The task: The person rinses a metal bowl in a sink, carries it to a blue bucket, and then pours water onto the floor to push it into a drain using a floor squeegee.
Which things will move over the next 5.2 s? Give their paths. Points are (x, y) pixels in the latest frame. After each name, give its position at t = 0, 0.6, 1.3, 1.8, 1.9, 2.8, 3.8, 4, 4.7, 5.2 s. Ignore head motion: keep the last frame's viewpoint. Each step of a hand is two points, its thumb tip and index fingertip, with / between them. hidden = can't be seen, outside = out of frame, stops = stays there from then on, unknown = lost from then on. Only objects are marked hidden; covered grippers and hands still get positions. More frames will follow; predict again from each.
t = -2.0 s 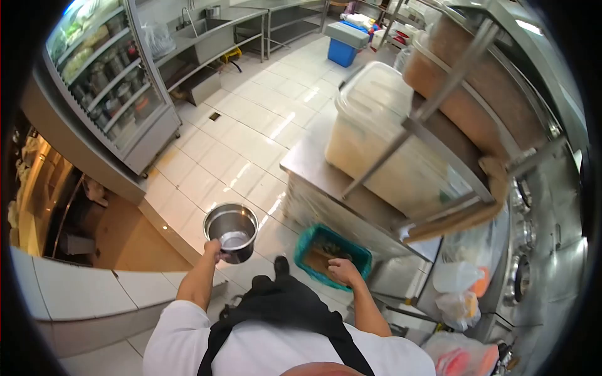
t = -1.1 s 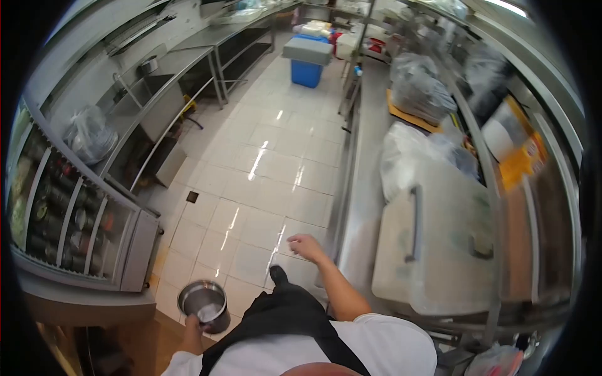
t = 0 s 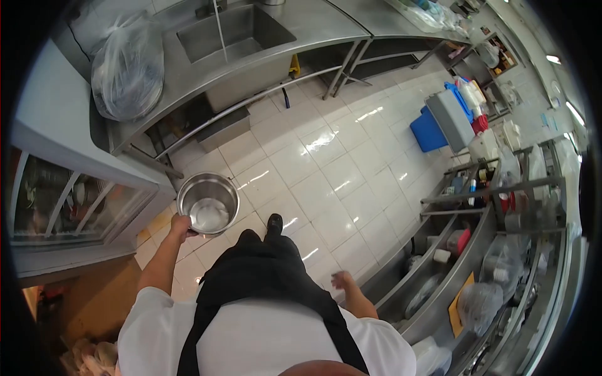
stainless steel pot: (208, 204) (238, 48) (241, 39) (232, 37) (229, 41) (239, 56) (167, 135) (158, 197) outside outside
left hand: (191, 218)/(192, 214) (213, 74)/(210, 64) (224, 61)/(222, 68) (226, 81)/(225, 86) (230, 82)/(227, 87) (227, 68)/(229, 71) (174, 157)/(176, 162) (174, 223)/(176, 220) outside outside
right hand: (330, 277)/(332, 282) (267, 57)/(269, 56) (257, 37)/(261, 29) (244, 46)/(246, 32) (240, 48)/(240, 36) (258, 49)/(257, 53) (180, 96)/(177, 99) (162, 156)/(160, 160) (173, 364)/(176, 366) outside

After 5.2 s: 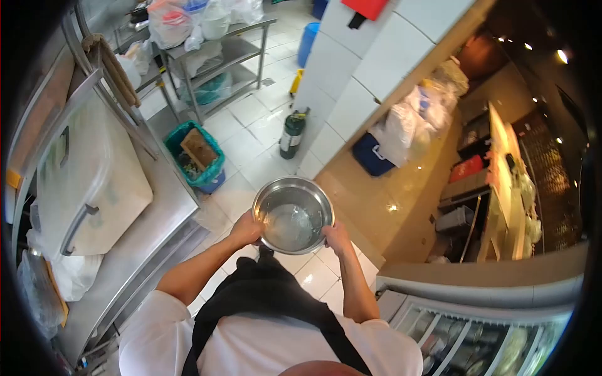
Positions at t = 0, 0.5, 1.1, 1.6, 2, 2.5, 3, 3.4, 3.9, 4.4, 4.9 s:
stainless steel pot: (293, 215) (264, 115) (261, 57) (271, 34) (292, 24) (303, 13) (308, 12) (298, 5) outside outside outside
left hand: (267, 224)/(267, 217) (243, 124)/(241, 122) (247, 59)/(247, 60) (257, 33)/(259, 35) (279, 23)/(280, 25) (291, 11)/(293, 13) (298, 9)/(297, 12) (290, 4)/(289, 5) outside/(282, 1) outside outside
right hand: (324, 229)/(321, 225) (294, 119)/(292, 119) (281, 60)/(277, 61) (286, 38)/(285, 40) (305, 29)/(304, 30) (316, 17)/(315, 18) (318, 14)/(318, 16) (308, 6)/(306, 6) outside outside outside/(327, 0)

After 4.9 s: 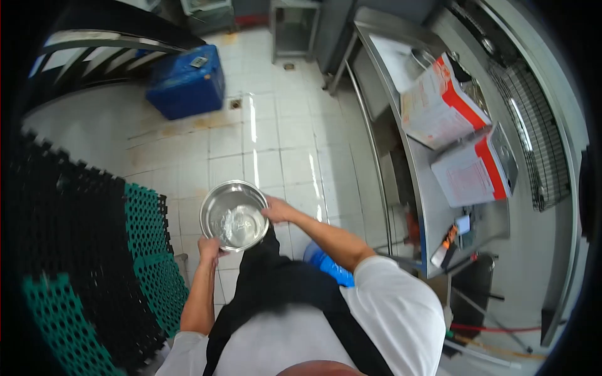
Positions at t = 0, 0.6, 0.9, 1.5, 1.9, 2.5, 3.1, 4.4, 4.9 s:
stainless steel pot: (235, 216) (259, 112) (269, 91) (309, 83) (334, 93) (308, 91) (292, 74) (243, 25) (255, 22)
left hand: (219, 239)/(219, 231) (236, 122)/(239, 119) (248, 93)/(250, 93) (292, 77)/(293, 78) (216, 126)/(209, 128) (241, 140)/(232, 146) (258, 136)/(252, 144) (174, 25)/(171, 21) (167, 30)/(166, 28)
right hand: (264, 210)/(256, 191) (281, 135)/(274, 126) (282, 108)/(276, 111) (316, 93)/(316, 95) (331, 97)/(333, 99) (310, 94)/(311, 96) (301, 77)/(303, 79) (247, 25)/(248, 27) (256, 22)/(257, 23)

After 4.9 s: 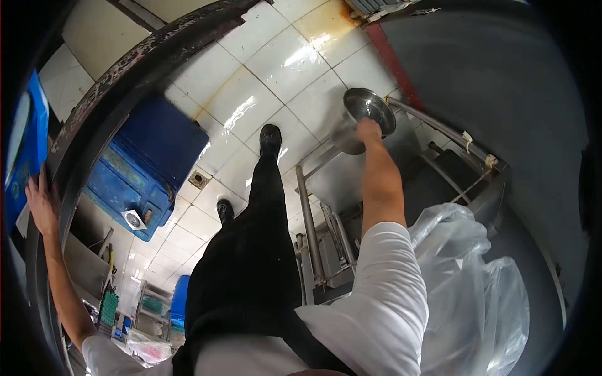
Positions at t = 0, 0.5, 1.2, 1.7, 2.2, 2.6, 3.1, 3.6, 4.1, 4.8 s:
stainless steel pot: (365, 118) (333, 115) (320, 74) (280, 75) (280, 88) (326, 96) (290, 97) (338, 102) outside (267, 97)
left hand: (46, 183)/(40, 162) (46, 185)/(42, 161) (47, 185)/(42, 158) (48, 184)/(42, 157) (49, 185)/(43, 157) (49, 187)/(43, 159) (47, 182)/(39, 161) (45, 182)/(39, 168) (45, 182)/(40, 170) (50, 196)/(43, 187)
right hand: (360, 128)/(362, 126) (340, 116)/(341, 116) (313, 83)/(316, 85) (272, 88)/(276, 87) (300, 104)/(304, 105) (320, 105)/(323, 103) (304, 117)/(307, 116) (344, 94)/(344, 92) outside (264, 87)/(274, 79)

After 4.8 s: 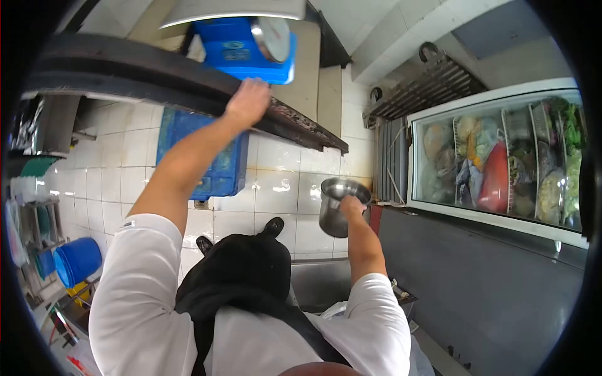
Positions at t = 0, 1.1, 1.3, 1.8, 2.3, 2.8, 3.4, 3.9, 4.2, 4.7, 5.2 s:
stainless steel pot: (341, 206) (209, 244) (171, 237) (99, 197) (65, 210) (35, 253) (58, 329) (62, 332) stops
left hand: (257, 109)/(262, 101) (100, 294)/(102, 297) (90, 301)/(92, 302) (131, 327)/(134, 327) (68, 297)/(71, 296) (80, 303)/(82, 303) (64, 296)/(65, 296) (73, 284)/(75, 284) (67, 282)/(69, 283) (47, 250)/(48, 248) (59, 280)/(62, 281)
right hand: (345, 202)/(347, 202) (204, 259)/(209, 255) (163, 244)/(167, 242) (95, 203)/(97, 199) (60, 204)/(61, 201) (29, 249)/(29, 247) (48, 319)/(49, 319) (44, 290)/(44, 289) (62, 231)/(63, 228) (54, 230)/(55, 229) (49, 222)/(50, 221)

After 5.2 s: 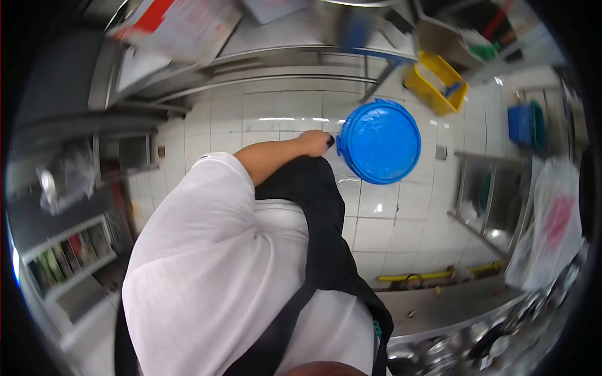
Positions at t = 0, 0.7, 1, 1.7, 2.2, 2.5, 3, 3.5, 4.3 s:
left hand: (324, 149)/(322, 144) (227, 192)/(227, 190) (243, 159)/(242, 160) (281, 181)/(278, 177) (451, 106)/(441, 105) (532, 72)/(527, 69) unknown
right hand: (348, 247)/(348, 244) (358, 210)/(360, 207) (360, 229)/(360, 228) (456, 196)/(455, 192) (454, 263)/(451, 264) (486, 226)/(484, 222) unknown

